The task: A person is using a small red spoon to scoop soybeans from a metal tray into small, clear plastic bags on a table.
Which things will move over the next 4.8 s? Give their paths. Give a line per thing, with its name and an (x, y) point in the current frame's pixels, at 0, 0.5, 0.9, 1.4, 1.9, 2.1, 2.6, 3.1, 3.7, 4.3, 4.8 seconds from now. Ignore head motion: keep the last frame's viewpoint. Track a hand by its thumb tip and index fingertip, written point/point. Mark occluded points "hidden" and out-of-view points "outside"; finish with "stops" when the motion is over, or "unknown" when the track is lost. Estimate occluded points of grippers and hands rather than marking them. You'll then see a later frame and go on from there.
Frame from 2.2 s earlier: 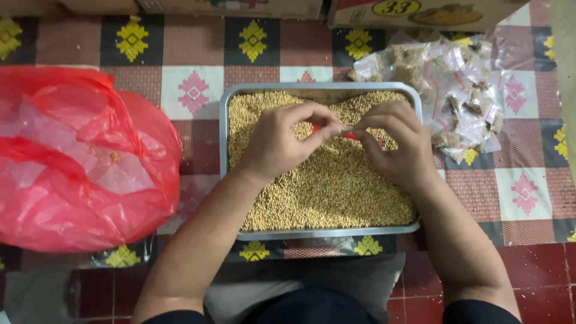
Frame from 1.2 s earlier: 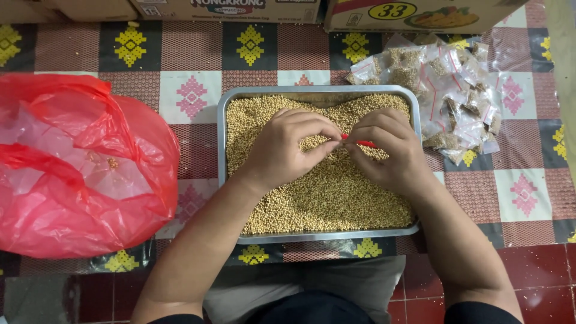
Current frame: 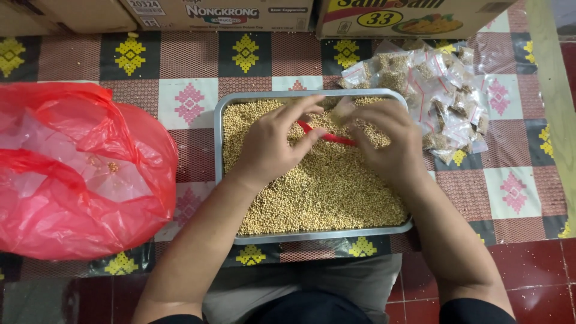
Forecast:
small red plastic spoon: (335, 139) (337, 138) (335, 120) (337, 117) (337, 119) (338, 119) (337, 117) (346, 115) (357, 109) (341, 129) (348, 126)
small clear zip bag: hidden hidden hidden hidden (66, 163) (63, 171) (70, 171) (9, 179) (311, 107) (304, 107) (305, 114)
left hand: (324, 132)/(323, 100) (242, 137)/(233, 124) (117, 168)/(95, 148) (124, 162)/(110, 165) (83, 168)/(53, 137) (80, 170)/(43, 136) (79, 174)/(52, 156) (24, 185)/outside (319, 117)/(310, 97) (300, 105)/(300, 98) (302, 116)/(299, 107)
right hand: (348, 134)/(347, 122) (348, 131)/(356, 124) (349, 133)/(356, 129) (355, 126)/(362, 122) (354, 129)/(360, 124) (353, 129)/(360, 125) (351, 127)/(358, 121) (355, 123)/(358, 118) (379, 104)/(379, 102) (356, 123)/(351, 122) (373, 110)/(365, 114)

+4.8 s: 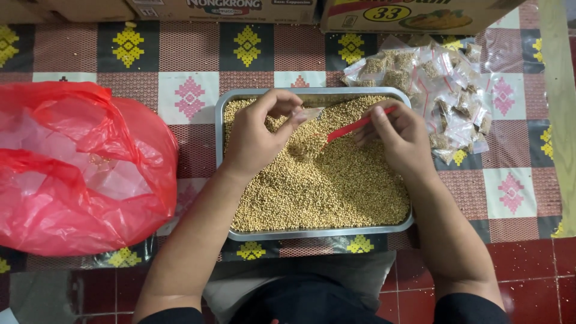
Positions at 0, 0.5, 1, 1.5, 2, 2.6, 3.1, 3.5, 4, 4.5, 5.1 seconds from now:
small red plastic spoon: (349, 128) (369, 116) (369, 125) (368, 120) (336, 129) (374, 120) (379, 118) (332, 127) (330, 131) stops
small clear zip bag: (306, 114) (302, 123) (304, 128) (303, 118) (301, 124) (304, 128) (304, 127) (303, 112) (324, 148) (324, 147) (324, 152)
left hand: (303, 117)/(300, 107) (303, 126)/(312, 112) (311, 138)/(312, 116) (316, 133)/(310, 109) (313, 130)/(309, 116) (312, 135)/(316, 118) (319, 138)/(315, 114) (309, 117)/(313, 93) (329, 158)/(336, 131) (326, 156)/(328, 138) (326, 154)/(323, 150)
right hand: (375, 111)/(366, 114) (407, 102)/(397, 104) (396, 118)/(394, 116) (406, 135)/(404, 124) (365, 116)/(359, 118) (427, 106)/(414, 111) (433, 120)/(423, 117) (350, 125)/(352, 121) (342, 148)/(347, 143) (346, 144)/(350, 142) (338, 152)/(341, 148)

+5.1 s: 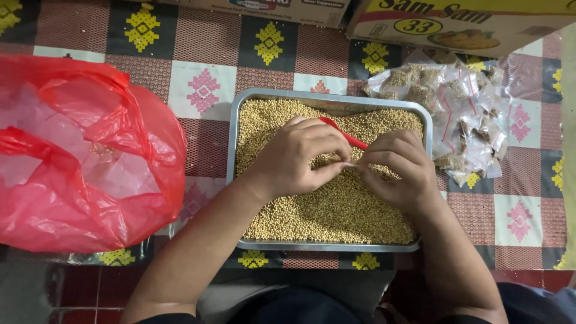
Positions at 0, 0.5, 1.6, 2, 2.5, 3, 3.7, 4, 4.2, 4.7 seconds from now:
small red plastic spoon: (356, 142) (356, 142) (359, 143) (353, 141) (368, 132) (391, 118) (368, 140) (376, 136) (386, 132) (400, 132)
small clear zip bag: hidden hidden hidden hidden (85, 150) (274, 167) (334, 109) (336, 119) (334, 121) (328, 130)
left hand: (348, 167)/(346, 163) (346, 165)/(342, 161) (90, 168)/(73, 164) (148, 162)/(123, 157) (74, 167)/(70, 163) (275, 170)/(273, 155) (333, 111)/(336, 108) (334, 118)/(336, 117) (336, 120)/(333, 121) (331, 130)/(336, 122)
right hand: (360, 165)/(364, 162) (364, 159)/(367, 155) (373, 153)/(377, 144) (369, 152)/(373, 144) (386, 136)/(389, 129) (414, 119)/(406, 116) (393, 132)/(382, 133) (410, 122)/(396, 125) (422, 121)/(408, 123) (445, 126)/(429, 126)

